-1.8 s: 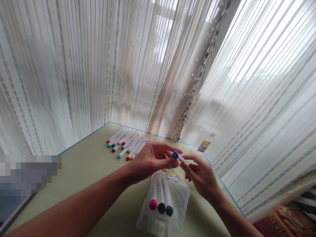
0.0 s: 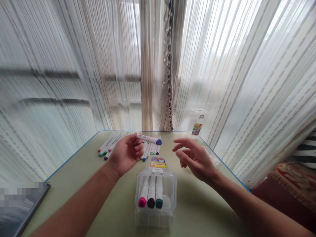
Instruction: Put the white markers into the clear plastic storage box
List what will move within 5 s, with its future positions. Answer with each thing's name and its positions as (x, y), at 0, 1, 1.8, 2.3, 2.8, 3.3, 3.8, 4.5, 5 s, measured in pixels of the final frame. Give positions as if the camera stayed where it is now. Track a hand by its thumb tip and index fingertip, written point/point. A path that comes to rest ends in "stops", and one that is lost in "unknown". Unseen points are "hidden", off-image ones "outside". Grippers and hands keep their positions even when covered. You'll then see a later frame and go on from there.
white marker with blue ends: (147, 139) (161, 145) (157, 144) (161, 145) (163, 146) (160, 145) (162, 146) (195, 138) outside
left hand: (138, 137)/(136, 139) (144, 141)/(149, 142) (140, 136)/(146, 137) (141, 135)/(145, 138) (144, 136)/(150, 137) (142, 141)/(148, 139) (145, 143)/(149, 141) (142, 138)/(145, 137) (142, 140)/(145, 139)
right hand: (175, 152)/(173, 145) (178, 146)/(178, 146) (176, 152)/(172, 147) (184, 148)/(178, 154) (185, 147)/(181, 160) (177, 152)/(175, 150) (178, 151)/(176, 145) (222, 151)/(220, 142) unknown

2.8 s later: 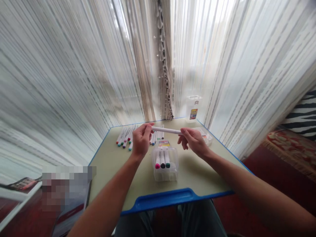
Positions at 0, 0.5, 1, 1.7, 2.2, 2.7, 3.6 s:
white marker with blue ends: (166, 130) (164, 131) (165, 131) (188, 121) (208, 175) (188, 175) (168, 157)
left hand: (151, 126)/(155, 126) (150, 129)/(154, 127) (152, 130)/(156, 129) (149, 127)/(152, 126) (150, 129)/(152, 128) (158, 135)/(162, 140) (161, 138)/(165, 145)
right hand: (182, 129)/(180, 139) (177, 133)/(175, 132) (177, 132)/(176, 129) (206, 128)/(206, 122) (239, 191)/(241, 183) (209, 198)/(202, 190) (174, 175)/(169, 170)

